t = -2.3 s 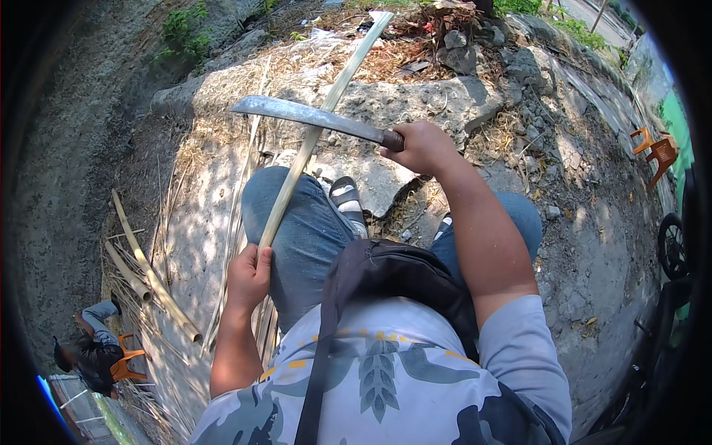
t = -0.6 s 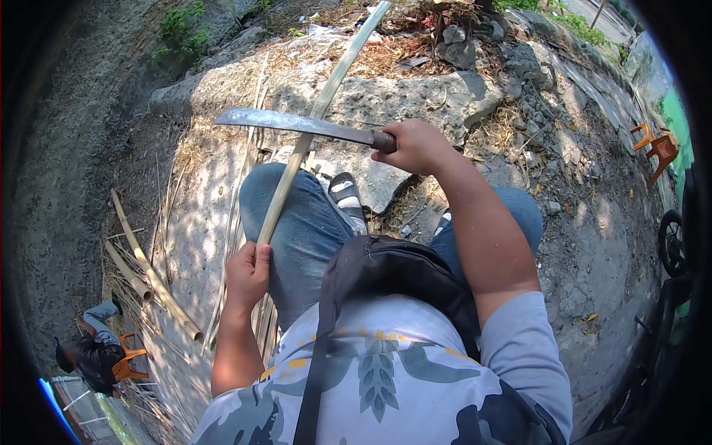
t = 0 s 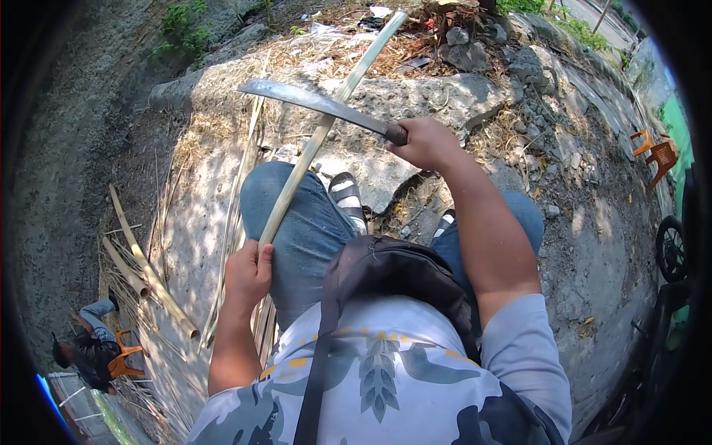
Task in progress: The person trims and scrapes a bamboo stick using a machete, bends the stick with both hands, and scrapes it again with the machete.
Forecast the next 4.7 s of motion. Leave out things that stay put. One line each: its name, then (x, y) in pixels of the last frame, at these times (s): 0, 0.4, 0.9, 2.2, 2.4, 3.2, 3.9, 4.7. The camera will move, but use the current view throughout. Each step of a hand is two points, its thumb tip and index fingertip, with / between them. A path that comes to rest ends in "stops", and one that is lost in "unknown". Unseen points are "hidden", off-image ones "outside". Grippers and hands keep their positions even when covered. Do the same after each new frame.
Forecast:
machete with a dark handle: (328, 106) (337, 89) (308, 142) (302, 138) (301, 177) (327, 108) (340, 91) (359, 81)
long pale bamboo strip: (322, 131) (325, 131) (329, 139) (325, 129) (327, 131) (335, 129) (342, 128) (344, 129)
right hand: (389, 148)/(400, 139) (397, 137)/(407, 132) (382, 157)/(386, 147) (384, 157)/(386, 150) (381, 161)/(384, 154) (397, 146)/(400, 137) (402, 143)/(403, 137) (414, 142)/(413, 132)

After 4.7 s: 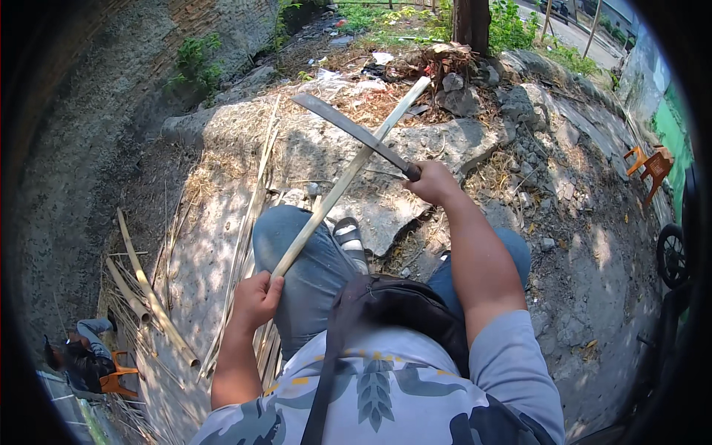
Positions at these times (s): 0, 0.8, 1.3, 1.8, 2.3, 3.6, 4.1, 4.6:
machete with a dark handle: (359, 132) (363, 132) (310, 212) (364, 126) (327, 169) (327, 157) (376, 116) (367, 106)
long pale bamboo strip: (346, 177) (343, 175) (337, 174) (339, 174) (338, 173) (332, 171) (337, 172) (333, 161)
right hand: (409, 187)/(408, 178) (410, 180)/(416, 175) (385, 206)/(381, 198) (407, 179)/(411, 171) (400, 190)/(398, 182) (389, 190)/(394, 182) (410, 175)/(416, 168) (403, 169)/(412, 164)

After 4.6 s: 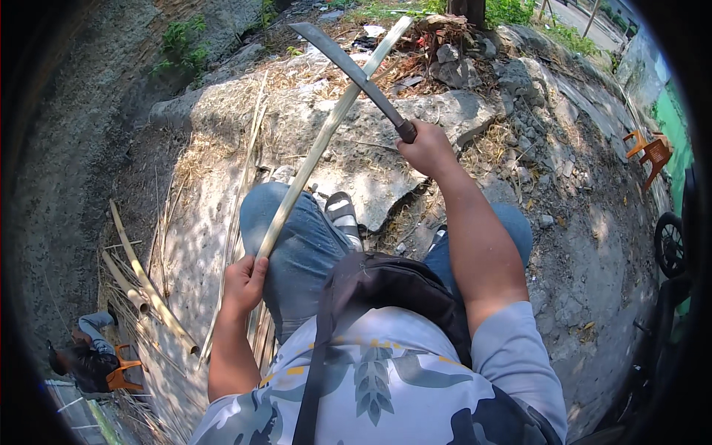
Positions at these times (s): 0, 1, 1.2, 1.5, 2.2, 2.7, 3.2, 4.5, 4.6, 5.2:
machete with a dark handle: (360, 77) (333, 126) (325, 125) (299, 195) (320, 128) (312, 144) (319, 131) (309, 158) (324, 132) (304, 153)
long pale bamboo strip: (325, 135) (315, 161) (309, 162) (308, 161) (314, 160) stops
left hand: (265, 257)/(258, 277) (276, 265)/(272, 274) stops
right hand: (399, 142)/(408, 137) (401, 159)/(402, 152) (391, 165)/(393, 157) (375, 186)/(374, 179) (387, 165)/(388, 154) (387, 167)/(389, 159) (391, 167)/(390, 159) (389, 170)/(386, 163) (398, 163)/(395, 157) (382, 173)/(379, 162)

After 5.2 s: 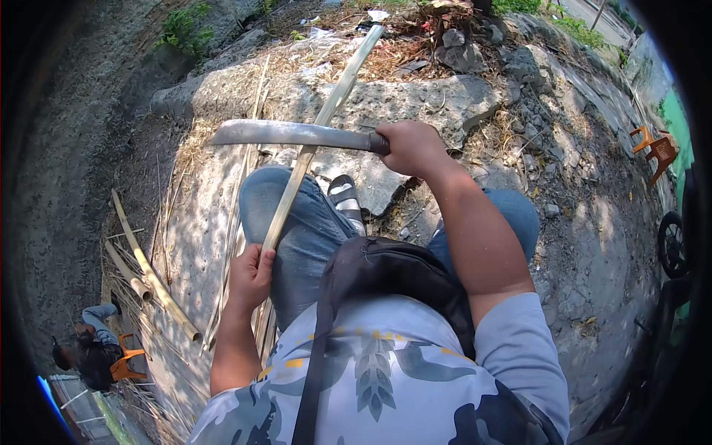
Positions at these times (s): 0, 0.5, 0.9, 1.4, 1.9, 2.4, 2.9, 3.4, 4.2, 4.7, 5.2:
machete with a dark handle: (305, 135) (296, 174) (338, 102) (299, 173) (331, 102) (315, 133) (329, 106) (332, 97) (334, 101) (301, 155) (312, 126)
right hand: (385, 155)/(382, 144) (381, 170)/(376, 162) (408, 141)/(409, 133) (379, 168)/(378, 160) (398, 141)/(403, 132) (393, 152)/(393, 145) (401, 144)/(404, 133) (399, 142)/(400, 132) (400, 141)/(406, 131) (379, 160)/(381, 152) (384, 153)/(388, 144)

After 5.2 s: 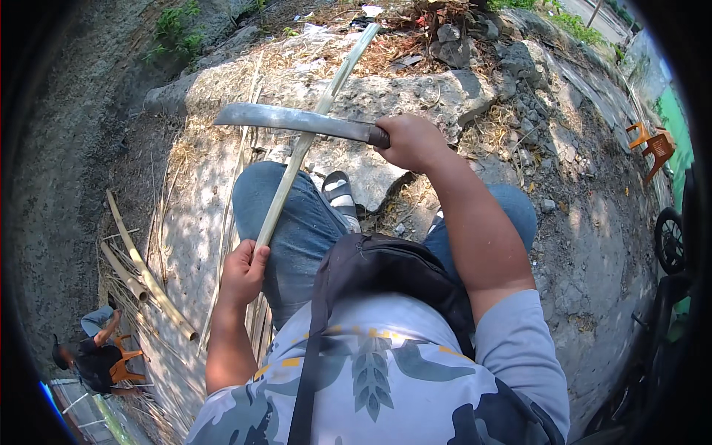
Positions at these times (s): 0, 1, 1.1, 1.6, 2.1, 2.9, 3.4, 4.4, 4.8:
machete with a dark handle: (305, 121) (291, 162) (310, 116) (292, 153) (324, 95) (297, 145) (295, 144) (329, 89) (289, 170)
right hand: (378, 148)/(382, 139) (374, 158)/(373, 148) (385, 138)/(391, 129) (370, 162)/(372, 152) (382, 138)/(393, 129) (372, 158)/(378, 149) (367, 161)/(374, 150) (387, 134)/(397, 126) (368, 167)/(365, 157)

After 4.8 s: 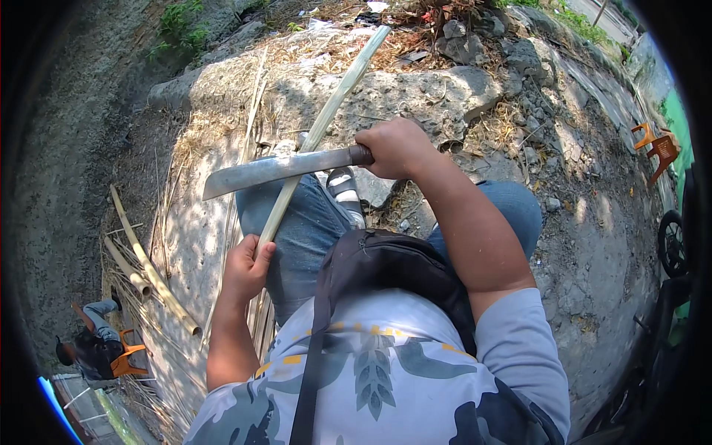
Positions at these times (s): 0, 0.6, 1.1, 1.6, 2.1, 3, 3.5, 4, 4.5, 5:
machete with a dark handle: (293, 165) (316, 103) (314, 108) (299, 134) (330, 88) (326, 87) (295, 166) (303, 142) (332, 87) (297, 159)
right hand: (373, 163)/(370, 153) (380, 137)/(391, 128) (378, 141)/(398, 131) (374, 145)/(384, 134) (381, 130)/(405, 127) (390, 131)/(404, 124) (365, 169)/(377, 153) (372, 153)/(386, 142) (389, 134)/(404, 126) (372, 161)/(380, 149)

